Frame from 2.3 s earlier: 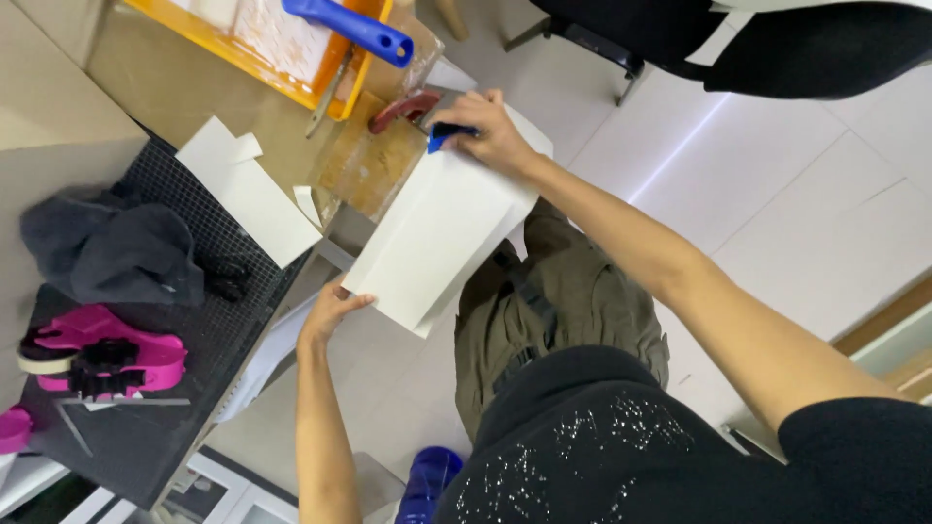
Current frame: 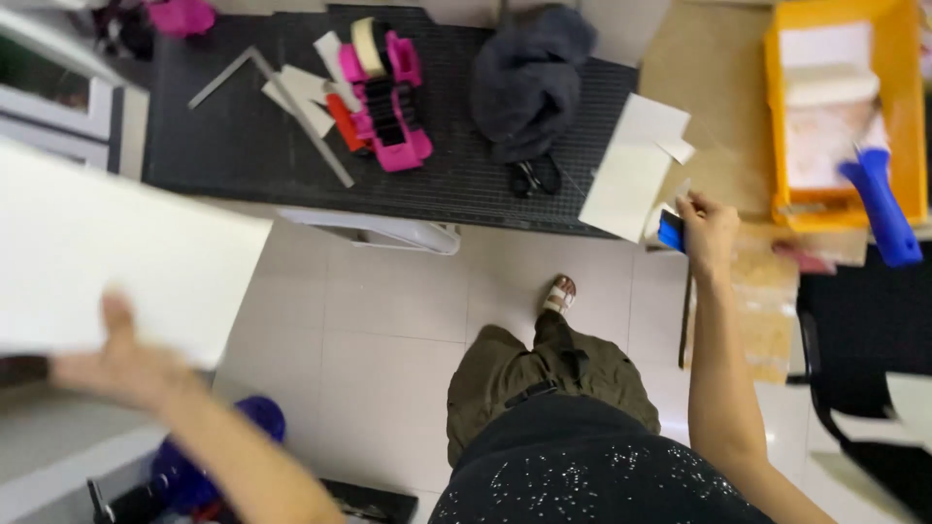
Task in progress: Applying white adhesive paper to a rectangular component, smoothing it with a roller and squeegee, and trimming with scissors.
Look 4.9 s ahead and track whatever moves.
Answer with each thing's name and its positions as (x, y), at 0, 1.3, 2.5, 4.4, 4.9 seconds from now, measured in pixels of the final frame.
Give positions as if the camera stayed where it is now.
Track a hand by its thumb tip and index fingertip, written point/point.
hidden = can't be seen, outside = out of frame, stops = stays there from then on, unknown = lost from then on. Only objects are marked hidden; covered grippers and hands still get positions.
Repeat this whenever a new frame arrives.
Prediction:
white paper-covered box: (116, 262) (95, 123) stops
blue and black squeegee: (671, 230) (440, 175) stops
black-handled scissors: (533, 172) (512, 174) (336, 254) (201, 232) (199, 234)
left hand: (117, 286)/(56, 299) (93, 194)/(25, 176) (138, 32)/outside unknown
right hand: (682, 206)/(686, 200) (490, 186)/(507, 159) (282, 267)/(334, 223) (142, 258)/(150, 224) (141, 265)/(148, 228)

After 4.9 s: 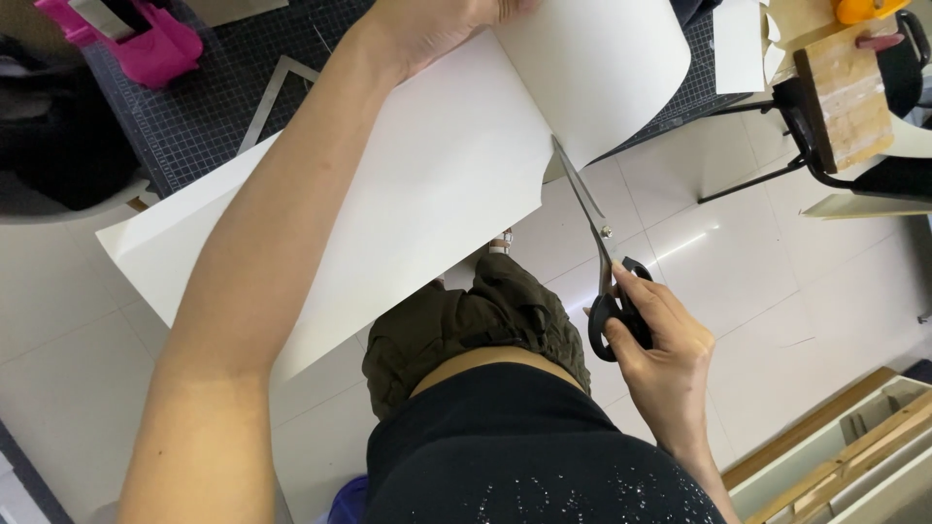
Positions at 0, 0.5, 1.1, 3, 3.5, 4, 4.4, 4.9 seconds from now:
black-handled scissors: (607, 258) (609, 240) (600, 226) (594, 189) (579, 165) (570, 154) (563, 136) (612, 121)
large white paper offcut: hidden (594, 64) (601, 68) hidden (617, 30) (611, 24) (629, 23) outside
right hand: (615, 319)/(616, 269) (622, 299)/(619, 246) (611, 283)/(609, 232) (601, 247)/(607, 199) (583, 219)/(588, 171) (590, 210)/(580, 163) (582, 192)/(573, 143) (615, 167)/(615, 113)

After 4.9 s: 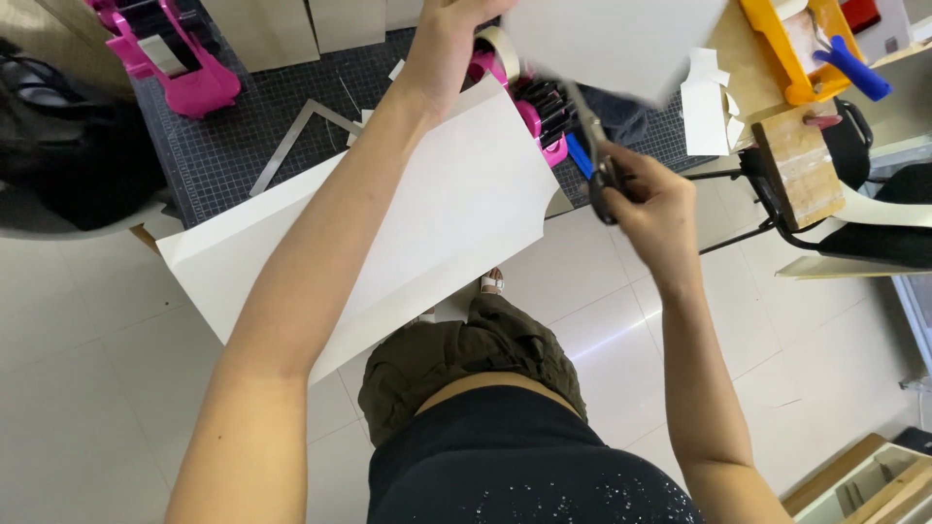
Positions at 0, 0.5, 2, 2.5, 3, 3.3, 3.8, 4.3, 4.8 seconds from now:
white paper-covered box: (379, 226) (379, 226) (374, 235) (350, 234) (352, 238) (363, 243) (354, 204) (336, 238) (463, 134)
blue and black squeegee: (578, 154) (578, 154) (509, 55) (543, 170) (527, 96) (470, 84) (584, 145) (593, 130) (593, 130)
black-handled scissors: (597, 150) (537, 161) (496, 176) stops
large white paper offcut: (528, 40) (456, 16) hidden hidden hidden hidden hidden (355, 56) (355, 56)
right hand: (601, 191)/(600, 145) (551, 198)/(535, 159) (516, 56)/(516, 24) (555, 169)/(553, 122) (549, 90)/(536, 28) (506, 67)/(488, 39) (604, 123)/(599, 106) (508, 249)/(504, 178) (610, 150)/(625, 125)

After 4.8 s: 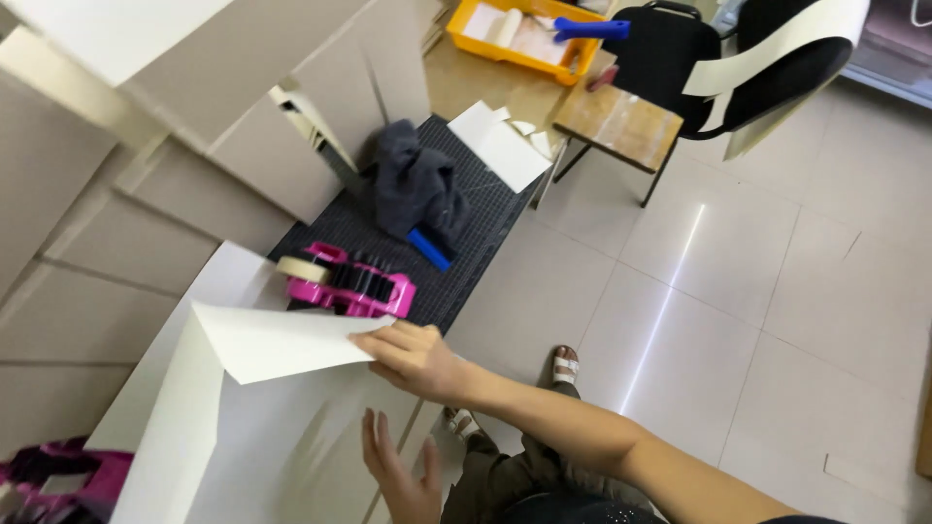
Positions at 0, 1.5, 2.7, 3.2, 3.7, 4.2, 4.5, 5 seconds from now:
white paper-covered box: (269, 415) outside outside stops
plain beige cardboard box: hidden hidden outside (687, 40) (731, 149) (681, 108) (661, 117) (671, 113)
blue-handled paint roller: (561, 29) (561, 29) (561, 29) (561, 29) (561, 29) (561, 29) (563, 31) (538, 36)
left hand: (427, 440)/(380, 415) outside outside (605, 191)/(613, 204) (627, 231)/(623, 238) (682, 163)/(650, 147) (671, 162)/(630, 146) (596, 78)/(582, 67)
right hand: (368, 357)/(360, 337) outside (730, 38)/(727, 29) (885, 12)/outside (809, 139)/(771, 88) (686, 155)/(645, 147) (592, 47)/(582, 18) (564, 40)/(540, 30)

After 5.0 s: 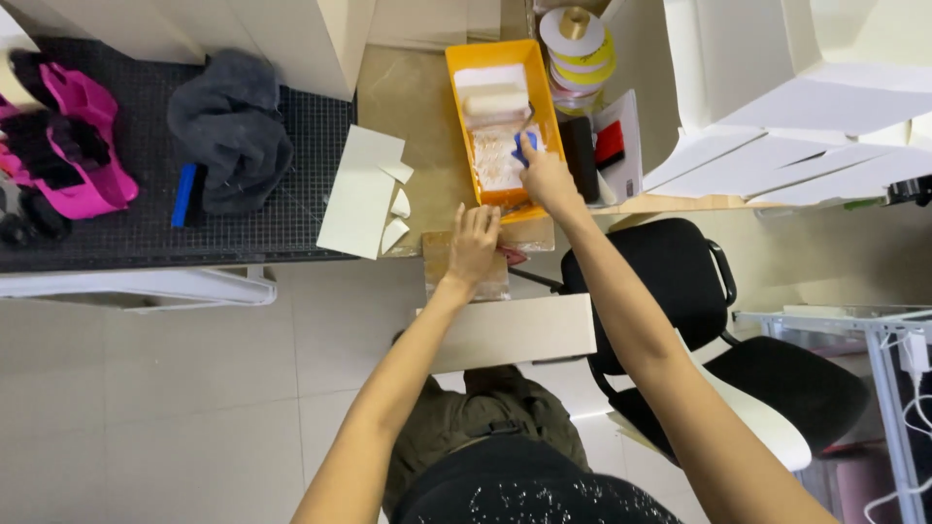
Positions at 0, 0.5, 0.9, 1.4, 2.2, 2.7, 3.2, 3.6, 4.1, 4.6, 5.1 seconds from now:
plain beige cardboard box: (510, 332) (510, 332) (510, 332) (510, 332) (510, 332) (510, 332) (459, 356) (424, 355) (423, 362) (420, 371) (434, 344)
blue-handled paint roller: (524, 140) (534, 146) (545, 151) (532, 154) (555, 189) (619, 208) (598, 297) (551, 322) (432, 350) (546, 339) (624, 299)
left hand: (503, 230)/(499, 208) (497, 222)/(502, 216) (495, 224)/(500, 215) (498, 226)/(502, 217) (497, 231)/(505, 220) (521, 360)/(516, 361) (500, 376)/(532, 354) (466, 379)/(489, 373) (471, 382)/(499, 359) (471, 394)/(482, 368) (471, 382)/(481, 360)
right hand: (523, 170)/(520, 137) (541, 183)/(535, 153) (550, 193)/(541, 166) (530, 184)/(524, 154) (559, 203)/(564, 197) (651, 260)/(632, 218) (650, 349)/(610, 303) (604, 356)/(569, 338) (476, 380)/(438, 375) (588, 374)/(548, 365) (679, 357)/(636, 316)

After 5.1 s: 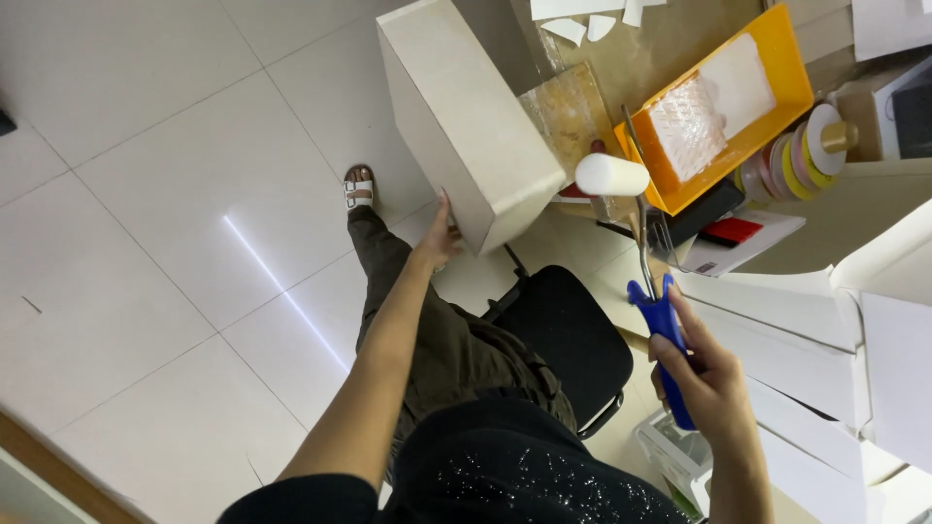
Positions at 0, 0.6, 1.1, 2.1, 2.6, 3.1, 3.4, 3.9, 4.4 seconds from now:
blue-handled paint roller: (650, 284) (539, 178) (557, 250) (578, 275) (542, 184) (510, 99) (551, 224) (482, 138) (613, 307)
left hand: (441, 192)/(451, 206) (462, 188)/(470, 203) (463, 189)/(465, 201) (461, 181)/(472, 194) (460, 183)/(473, 198) (459, 188)/(468, 197) (459, 193)/(468, 204) (458, 188)/(466, 202) (407, 151)/(425, 167)
right hand: (656, 350)/(668, 289) (551, 234)/(530, 200) (566, 298)/(551, 261) (581, 311)/(574, 279) (549, 231)/(541, 193) (508, 158)/(498, 123) (555, 266)/(541, 226) (494, 196)/(482, 149) (626, 359)/(627, 312)

